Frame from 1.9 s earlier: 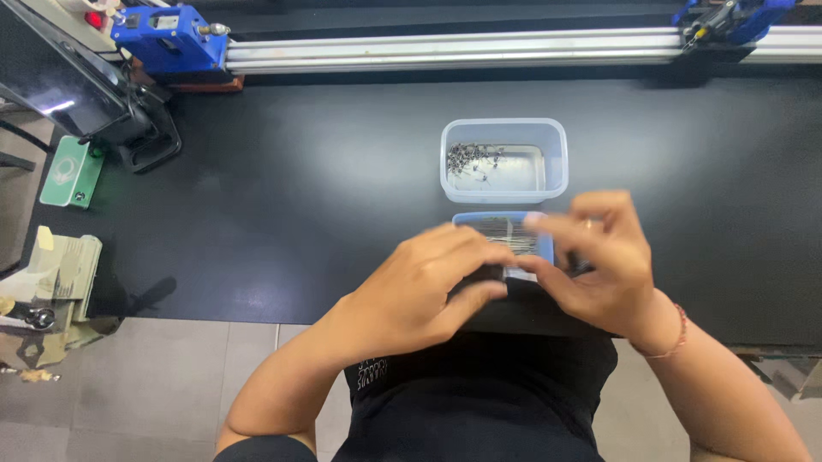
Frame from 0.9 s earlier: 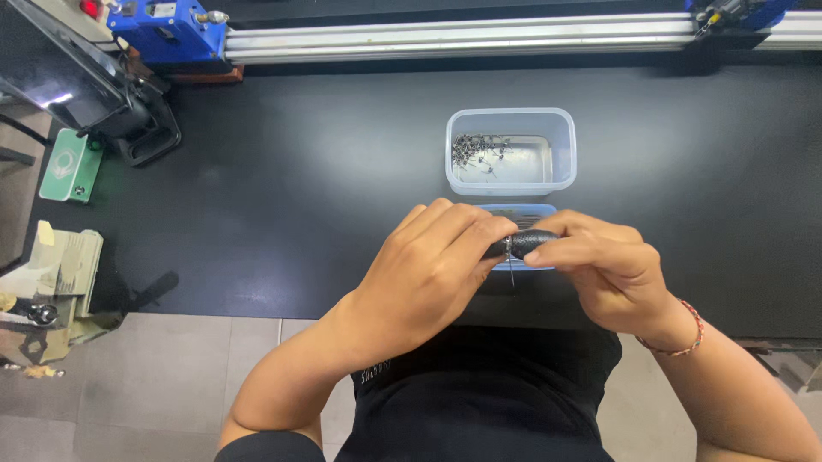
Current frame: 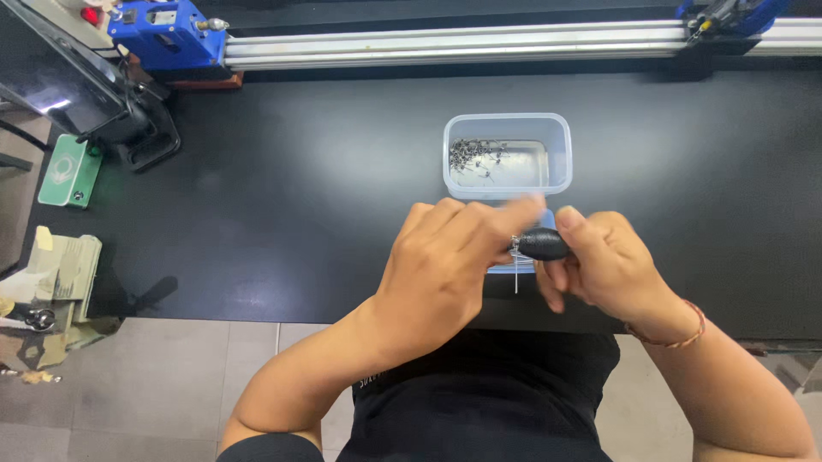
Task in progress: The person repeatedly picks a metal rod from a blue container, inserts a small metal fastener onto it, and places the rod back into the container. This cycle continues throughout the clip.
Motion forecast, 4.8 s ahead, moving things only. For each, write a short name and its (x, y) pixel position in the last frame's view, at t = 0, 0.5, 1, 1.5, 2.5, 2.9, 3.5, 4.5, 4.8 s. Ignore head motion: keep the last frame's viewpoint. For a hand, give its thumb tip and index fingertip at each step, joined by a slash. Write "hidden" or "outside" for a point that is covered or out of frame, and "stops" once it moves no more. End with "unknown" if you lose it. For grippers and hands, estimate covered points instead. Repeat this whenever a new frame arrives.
black handle tool with metal pin: (506, 248) (506, 244) (503, 245) (503, 240) (452, 233) (463, 282) (479, 284) (488, 249) (490, 247)
black oval winding handle: (543, 244) (544, 242) (545, 246) (543, 243) hidden hidden hidden (524, 247) (536, 246)
thin metal rod: (516, 267) (516, 254) (516, 244) (516, 239) hidden hidden hidden hidden hidden
thin metal rod: hidden hidden hidden hidden hidden (498, 296) (505, 285) (501, 253) (508, 241)
left hand: (494, 235)/(536, 209) (496, 233)/(534, 211) (505, 240)/(533, 200) (479, 221)/(524, 194) (469, 251)/(480, 202) (482, 302)/(485, 278) (502, 300)/(516, 279) (487, 256)/(502, 236) (496, 253)/(496, 234)
right hand: (561, 210)/(566, 291) (564, 208)/(560, 291) (568, 221)/(543, 290) (531, 264)/(544, 229) (540, 238)/(543, 251) (536, 279)/(518, 281) (533, 253)/(520, 257) (550, 258)/(532, 242) (540, 259)/(524, 231)

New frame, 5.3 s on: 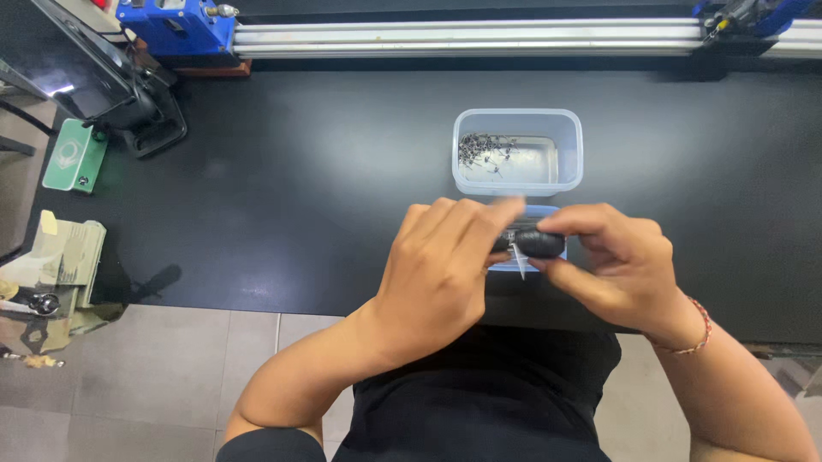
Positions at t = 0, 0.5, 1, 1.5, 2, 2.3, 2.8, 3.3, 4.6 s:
black handle tool with metal pin: (500, 241) (482, 231) (480, 230) (488, 232) (487, 242) (467, 230) (437, 214) (477, 273) (506, 239)
black oval winding handle: (539, 243) (540, 240) (544, 239) (547, 242) (569, 242) (587, 225) hidden hidden (540, 238)
thin metal rod: hidden hidden hidden hidden hidden hidden hidden (506, 279) (515, 212)
left hand: (501, 237)/(518, 208) (496, 234)/(523, 221) (493, 232)/(525, 223) (472, 239)/(529, 224) (515, 266)/(518, 166) (469, 204)/(523, 178) (452, 229)/(461, 179) (499, 299)/(504, 267) (505, 239)/(517, 223)
right hand: (538, 260)/(549, 227) (540, 274)/(551, 227) (544, 281)/(559, 226) (538, 266)/(546, 223) (554, 263)/(564, 230) (543, 224)/(548, 226) (525, 231)/(541, 240) (529, 263)/(514, 264) (567, 250)/(553, 235)

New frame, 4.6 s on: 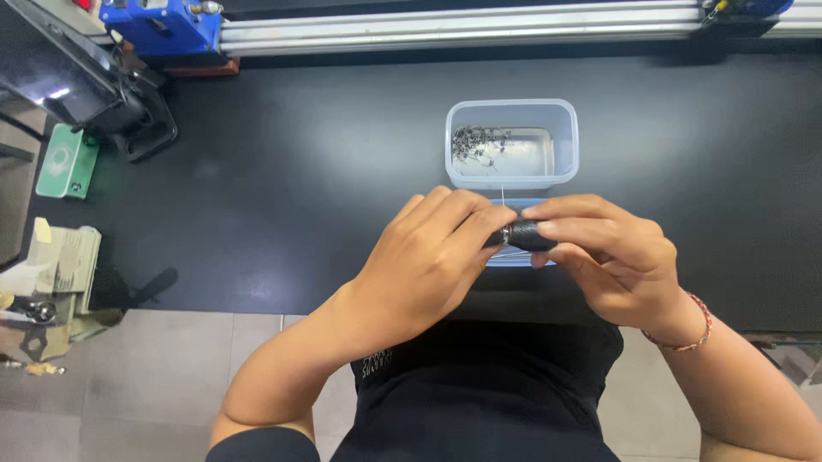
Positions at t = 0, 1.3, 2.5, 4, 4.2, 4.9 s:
black handle tool with metal pin: (495, 237) (473, 228) (496, 242) (473, 274) (479, 270) (488, 246)
black oval winding handle: (530, 235) (533, 235) (538, 241) hidden hidden (569, 253)
thin metal rod: (503, 209) (505, 244) (509, 239) hidden hidden hidden
thin metal rod: hidden hidden hidden (504, 278) (509, 276) (496, 215)
left hand: (494, 237)/(505, 221) (459, 232)/(513, 220) (489, 232)/(521, 217) (495, 296)/(500, 266) (503, 292)/(508, 267) (492, 254)/(501, 235)
right hand: (558, 247)/(543, 232) (571, 213)/(528, 226) (521, 259)/(539, 223) (521, 268)/(519, 268) (527, 258)/(517, 262) (558, 265)/(571, 263)

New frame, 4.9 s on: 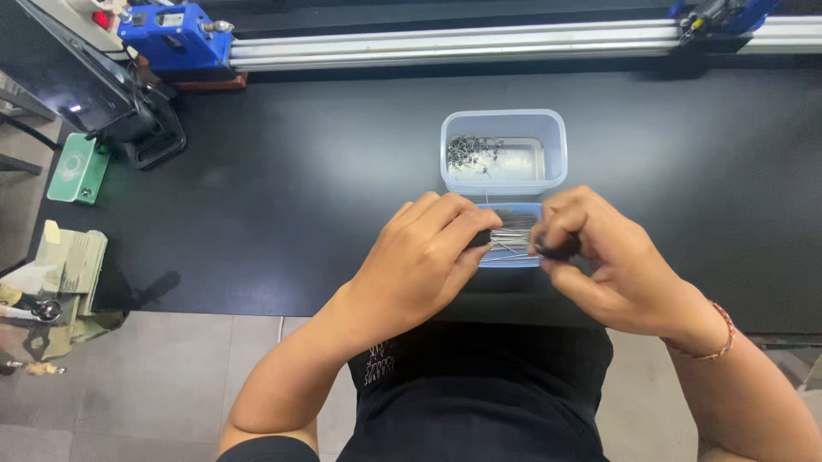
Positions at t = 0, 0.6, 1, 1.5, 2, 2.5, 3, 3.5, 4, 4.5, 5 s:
black handle tool with metal pin: (480, 237) (495, 186) (491, 192) (492, 191) (487, 193) (485, 198) (463, 190) (430, 153) (447, 182) (452, 208) (470, 211)
black oval winding handle: (557, 245) (532, 185) (529, 192) (532, 199) (533, 197) (526, 199) (521, 201) (565, 180) (569, 186) (572, 193) (550, 190)
thin metal rod: (488, 208) (506, 185) (506, 192) (506, 195) (504, 197) (499, 200) (494, 204) hidden hidden hidden hidden
thin metal rod: hidden hidden hidden hidden hidden hidden hidden hidden hidden (504, 182) (497, 214)
left hand: (484, 246)/(492, 226) (491, 197)/(508, 169) (498, 200)/(495, 180) (486, 190)/(507, 132) (494, 193)/(505, 140) (486, 193)/(502, 155) (476, 194)/(500, 180) (423, 159)/(441, 111) (456, 195)/(472, 160) (467, 219)/(475, 204) (488, 231)/(500, 207)
right hand: (547, 257)/(559, 253) (547, 199)/(539, 174) (543, 179)/(549, 239) (540, 198)/(536, 201) (531, 211)/(533, 182) (527, 217)/(531, 185) (506, 226)/(518, 187) (543, 190)/(546, 175) (505, 238)/(527, 239) (530, 188)/(532, 189) (518, 197)/(501, 205)

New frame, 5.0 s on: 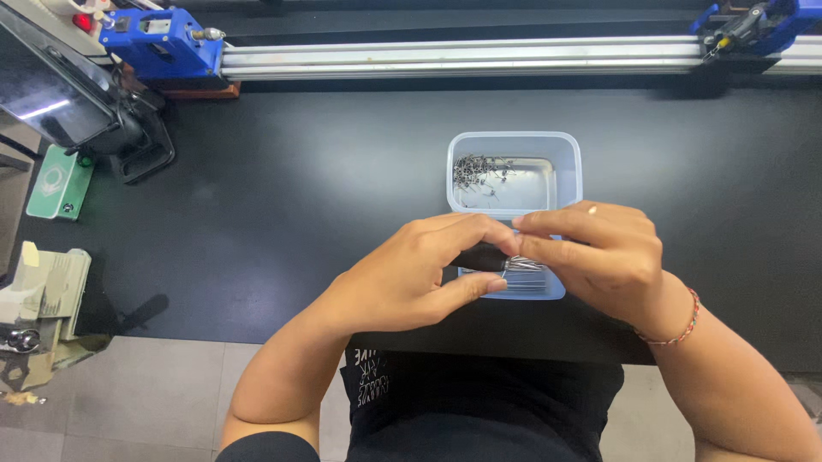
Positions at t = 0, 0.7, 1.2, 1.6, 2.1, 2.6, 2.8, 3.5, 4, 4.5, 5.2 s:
black handle tool with metal pin: (480, 258) (480, 228) (483, 236) (480, 234) (464, 228) (467, 228) (488, 232) (493, 240) (494, 233) (441, 171) (470, 270)
black oval winding handle: (567, 231) (535, 224) (522, 232) (522, 228) (525, 232) (530, 234) (529, 232) (536, 238) (535, 233) hidden hidden
thin metal rod: (510, 261) (489, 220) (496, 235) (497, 243) (504, 257) (503, 245) (500, 232) (508, 244) (507, 232) hidden hidden
left hand: (500, 282)/(514, 255) (480, 234)/(485, 217) (487, 247)/(497, 220) (487, 244)/(493, 216) (454, 230)/(507, 214) (461, 229)/(515, 218) (487, 230)/(504, 199) (483, 228)/(523, 199) (488, 222)/(512, 181) (438, 181)/(452, 135) (490, 288)/(496, 264)
right hand: (533, 241)/(513, 248) (545, 228)/(542, 204) (556, 246)/(528, 258) (547, 245)/(520, 235) (548, 203)/(545, 278) (548, 196)/(549, 290) (527, 249)/(538, 216) (551, 202)/(556, 293) (524, 252)/(532, 220) (500, 269)/(532, 273) (539, 264)/(526, 277)

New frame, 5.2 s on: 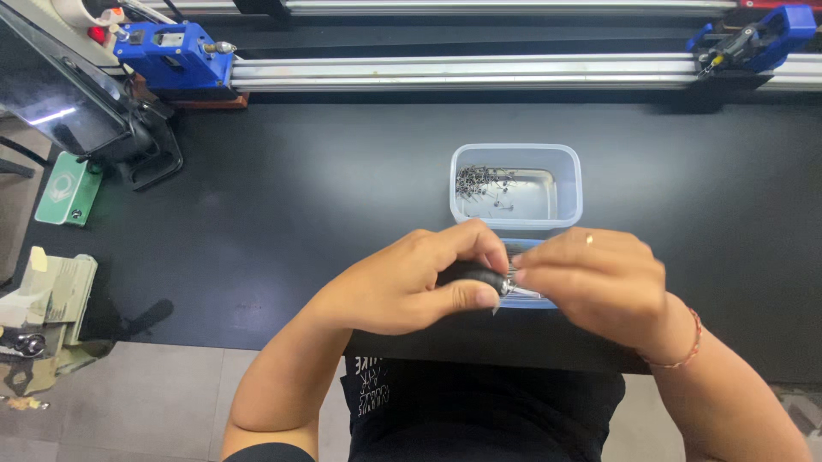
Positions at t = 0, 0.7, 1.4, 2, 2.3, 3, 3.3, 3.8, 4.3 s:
black handle tool with metal pin: (474, 277) (483, 251) (478, 239) (482, 244) (473, 237) (467, 233) (475, 238) (478, 239) (482, 235)
black oval winding handle: hidden (592, 248) (534, 238) (529, 239) (533, 242) (530, 242) (536, 248) (539, 250) (533, 239)
thin metal rod: (502, 293) (502, 251) (487, 233) (501, 238) (510, 275) (501, 249) (509, 264) (511, 260) (506, 235)
left hand: (494, 295)/(500, 272) (498, 272)/(508, 247) (480, 243)/(488, 225) (489, 250)/(481, 232) (468, 233)/(515, 222) (482, 232)/(508, 224) (472, 240)/(522, 231) (480, 239)/(522, 233) (491, 255)/(511, 181)
right hand: (541, 272)/(529, 285) (544, 248)/(556, 216) (537, 255)/(545, 236) (533, 258)/(518, 225) (555, 208)/(552, 296) (533, 261)/(539, 227) (553, 211)/(552, 303) (556, 214)/(554, 301) (519, 258)/(533, 225)

